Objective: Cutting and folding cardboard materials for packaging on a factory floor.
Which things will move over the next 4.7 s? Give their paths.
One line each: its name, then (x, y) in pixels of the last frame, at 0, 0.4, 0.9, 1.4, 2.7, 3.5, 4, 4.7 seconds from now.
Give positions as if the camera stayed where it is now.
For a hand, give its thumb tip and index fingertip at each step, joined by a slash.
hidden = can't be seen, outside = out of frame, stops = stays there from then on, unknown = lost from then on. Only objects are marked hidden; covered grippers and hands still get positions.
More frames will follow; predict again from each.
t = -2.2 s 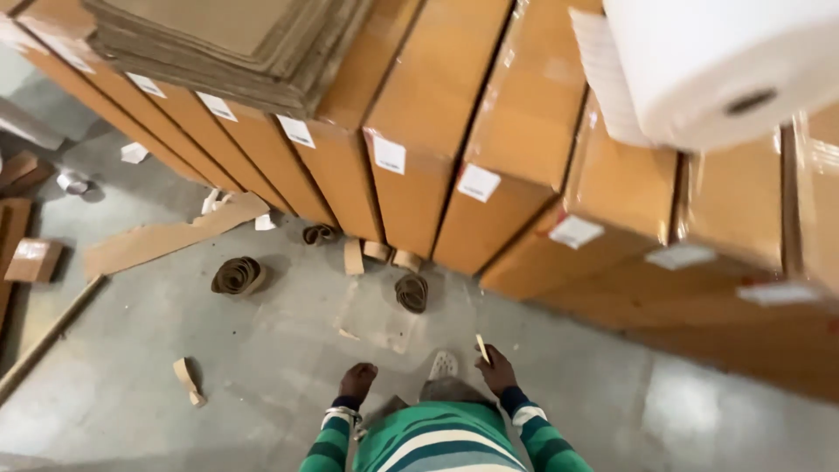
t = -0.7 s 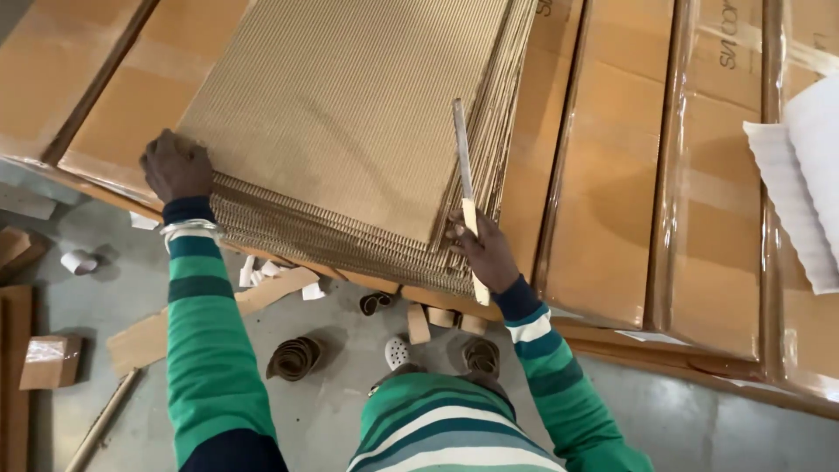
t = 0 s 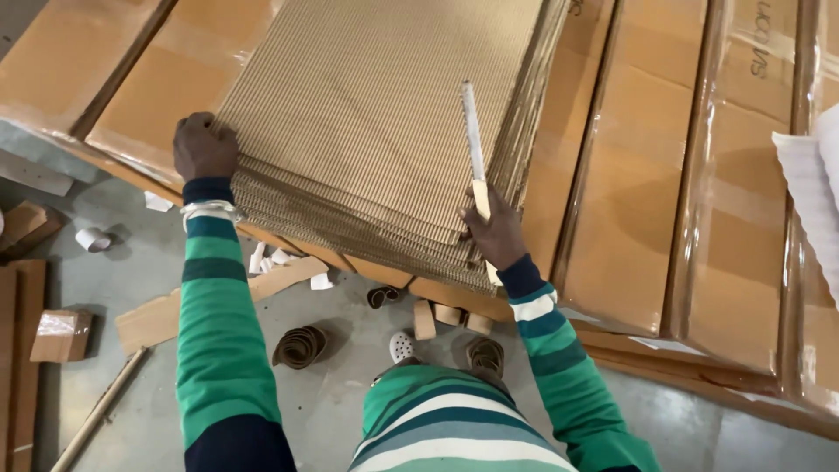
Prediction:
serrated knife with pale handle: (478, 181) (463, 187) (442, 190) (565, 198) outside outside outside outside
bunch of corrugated cardboard sheets: (380, 105) (375, 109) (374, 107) (431, 126) (742, 288) outside (812, 220) outside
left hand: (224, 127)/(210, 118) (210, 133)/(203, 125) (210, 134)/(196, 124) (273, 168)/(255, 154) (588, 315)/(575, 294) (685, 245)/(675, 220) (673, 243)/(667, 230) outside
right hand: (462, 208)/(471, 190) (457, 214)/(472, 199) (445, 224)/(466, 197) (540, 241)/(548, 218) outside outside outside outside

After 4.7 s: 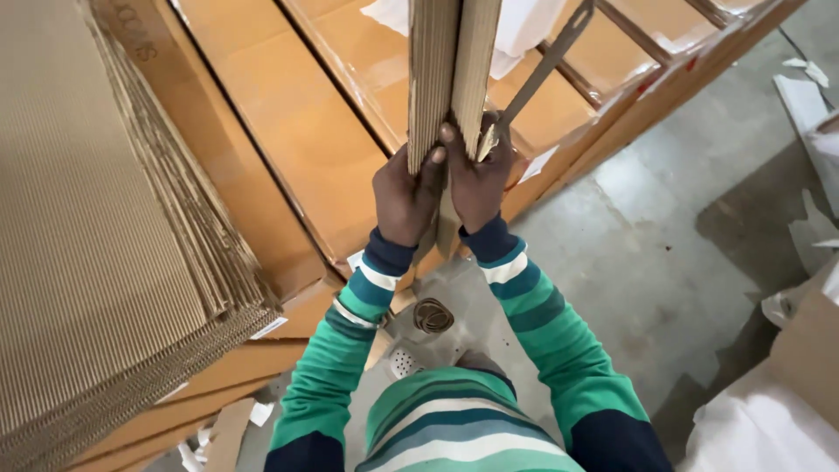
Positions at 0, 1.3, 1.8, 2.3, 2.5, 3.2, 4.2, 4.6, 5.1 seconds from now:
serrated knife with pale handle: (531, 87) (684, 329) (619, 196) (441, 40) (421, 57) (396, 109) (533, 158) (679, 312) outside
bunch of corrugated cardboard sheets: (448, 72) (664, 256) (503, 191) (306, 74) (302, 74) (304, 62) (484, 138) (620, 262) (778, 413)
left hand: (437, 150)/(435, 139) (617, 308)/(605, 287) (444, 257)/(429, 254) (292, 156)/(268, 139) (290, 170)/(287, 150) (304, 150)/(294, 144) (474, 237)/(484, 212) (597, 385)/(596, 345) (691, 453)/(707, 418)
right hand: (448, 128)/(461, 119) (682, 317)/(680, 270) (576, 248)/(575, 196) (388, 99)/(393, 76) (378, 120)/(381, 96) (353, 124)/(365, 105) (482, 194)/(511, 199) (633, 336)/(642, 339) outside

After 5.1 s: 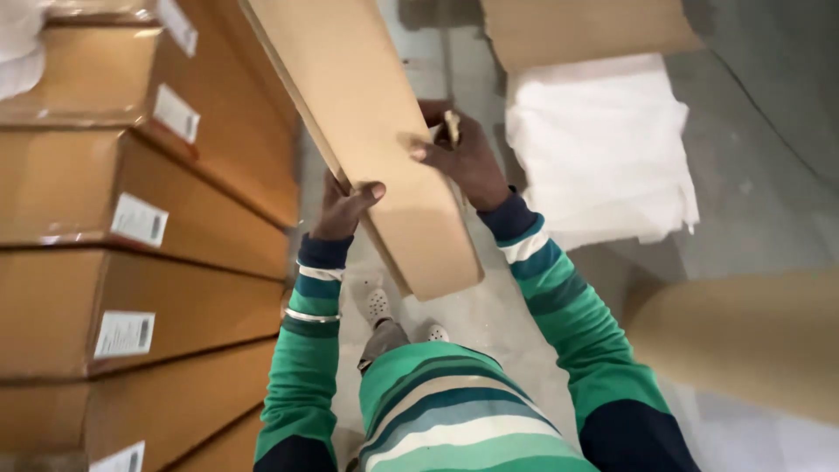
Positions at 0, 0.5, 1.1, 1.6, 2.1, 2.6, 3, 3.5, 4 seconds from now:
serrated knife with pale handle: (451, 127) (491, 131) (576, 164) (774, 113) (714, 90) (645, 56) (636, 39) (610, 19) (554, 81)
bunch of corrugated cardboard sheets: (361, 111) (450, 56) (572, 107) (724, 93) (686, 70) (681, 15) (667, 4) outside outside
creased corrugated cardboard sheet: (590, 29) (590, 29) (590, 29) (590, 29) (590, 29) (590, 29) (590, 29) (590, 29) (608, 48)
left hand: (381, 189)/(372, 158) (426, 175)/(431, 160) (462, 181)/(466, 171) (507, 157)/(503, 142) (517, 126)/(508, 116) (551, 53)/(550, 52) (556, 36)/(549, 38) outside/(549, 3) outside
right hand: (408, 147)/(418, 108) (445, 135)/(456, 115) (555, 154)/(560, 153) (722, 93)/(720, 95) (691, 81)/(685, 84) (605, 45)/(601, 53) (602, 28)/(596, 39) (603, 11)/(598, 16) (561, 69)/(564, 79)

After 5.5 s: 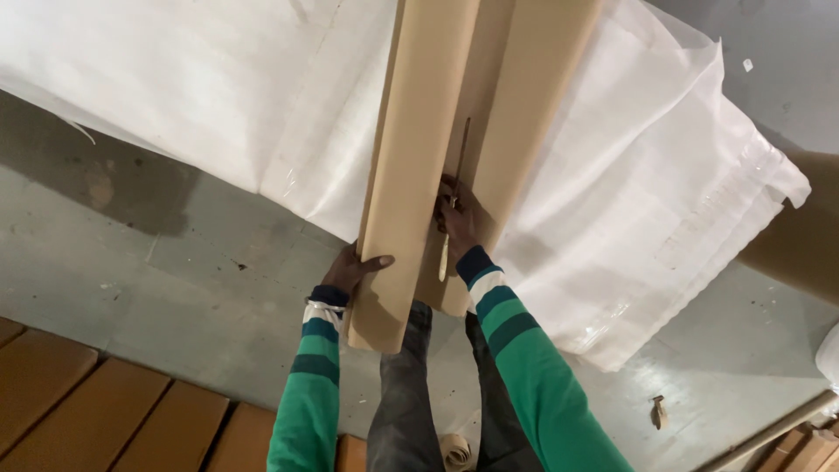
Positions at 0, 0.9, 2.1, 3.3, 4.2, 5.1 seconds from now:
serrated knife with pale handle: (455, 199) (478, 217) (460, 196) (470, 188) (597, 240) (552, 268)
bunch of corrugated cardboard sheets: (417, 138) (437, 147) (393, 156) (391, 156) (454, 172) (523, 189)
creased corrugated cardboard sheet: (514, 125) (523, 147) (478, 151) (464, 136) (596, 179) (585, 197)
left hand: (388, 259)/(385, 242) (417, 267)/(406, 254) (392, 263)/(388, 255) (390, 272)/(389, 259) (429, 281)/(423, 266) (485, 297)/(477, 270)
right hand: (441, 198)/(440, 188) (459, 217)/(462, 206) (440, 225)/(465, 204) (434, 213)/(479, 187) (527, 261)/(536, 244) (518, 273)/(515, 271)

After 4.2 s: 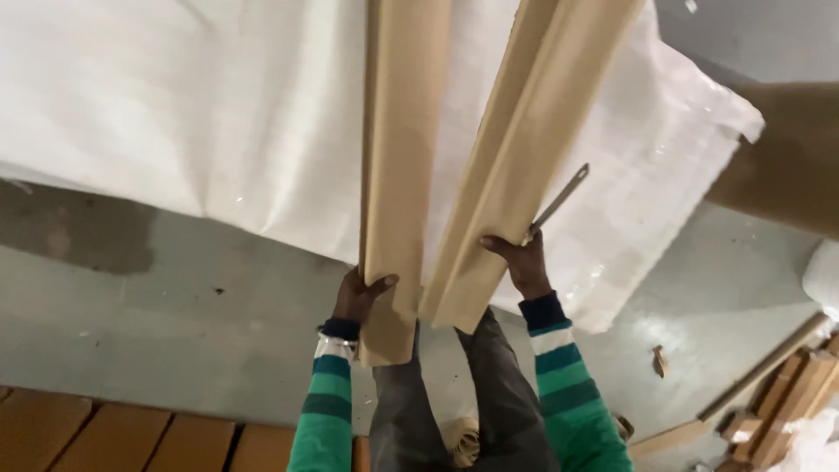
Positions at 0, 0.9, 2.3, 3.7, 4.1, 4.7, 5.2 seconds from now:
serrated knife with pale handle: (551, 210) (517, 244) (573, 137) (573, 122) (571, 119) (558, 120) (555, 108)
bunch of corrugated cardboard sheets: (401, 164) (477, 169) (494, 166) (511, 133) (515, 119) (477, 185) (447, 204)
creased corrugated cardboard sheet: (527, 151) (520, 167) (528, 170) (532, 162) (529, 165) (505, 199) (477, 222)
left hand: (393, 278)/(388, 263) (458, 283)/(447, 258) (484, 225)/(462, 197) (506, 142)/(493, 115) (511, 142)/(494, 115) (469, 230)/(447, 208) (381, 381)/(356, 380)
right hand: (485, 242)/(493, 224) (483, 254)/(482, 253) (540, 137)/(541, 133) (545, 124)/(550, 118) (545, 123)/(556, 114) (524, 130)/(545, 118) (516, 122)/(538, 103)

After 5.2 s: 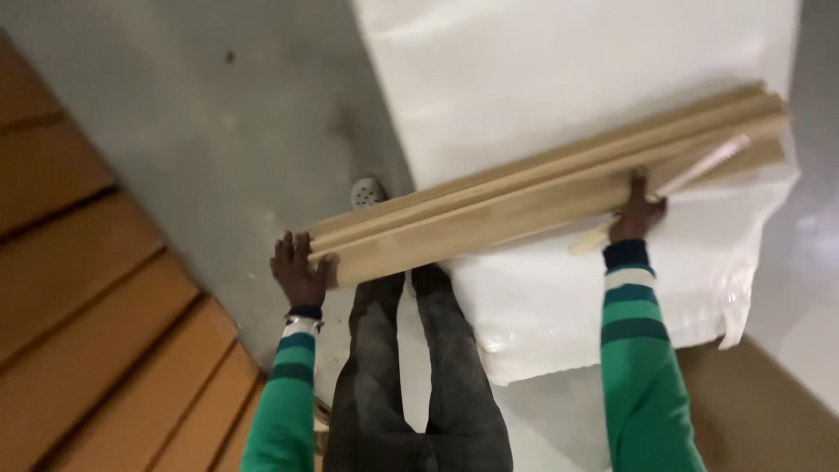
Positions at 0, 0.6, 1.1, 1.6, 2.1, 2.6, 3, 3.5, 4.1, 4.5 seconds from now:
serrated knife with pale handle: (669, 190) (657, 198) (660, 198) (713, 197) (752, 211) (562, 181) (546, 164) (539, 159) (541, 152) (403, 214)
bunch of corrugated cardboard sheets: (531, 177) (504, 180) (509, 177) (551, 170) (583, 158) (620, 156) (617, 139) (581, 145) (565, 158) (535, 180)
creased corrugated cardboard sheet: (537, 212) (515, 215) (520, 212) (560, 205) (592, 195) (628, 193) (623, 173) (594, 177) (593, 186) (551, 210)
left hand: (330, 258)/(309, 237) (317, 266)/(279, 239) (322, 258)/(303, 239) (357, 239)/(333, 219) (391, 220)/(362, 205) (445, 217)/(413, 201) (435, 214)/(406, 196) (436, 205)/(404, 193) (428, 216)/(401, 203) (402, 209)/(399, 204)
right hand: (636, 172)/(655, 176) (644, 165)/(659, 182) (651, 161)/(655, 179) (709, 158)/(699, 174) (754, 157)/(806, 179) (540, 211)/(573, 171) (516, 195)/(549, 160) (514, 188)/(544, 156) (517, 177)/(542, 155) (397, 221)/(398, 201)

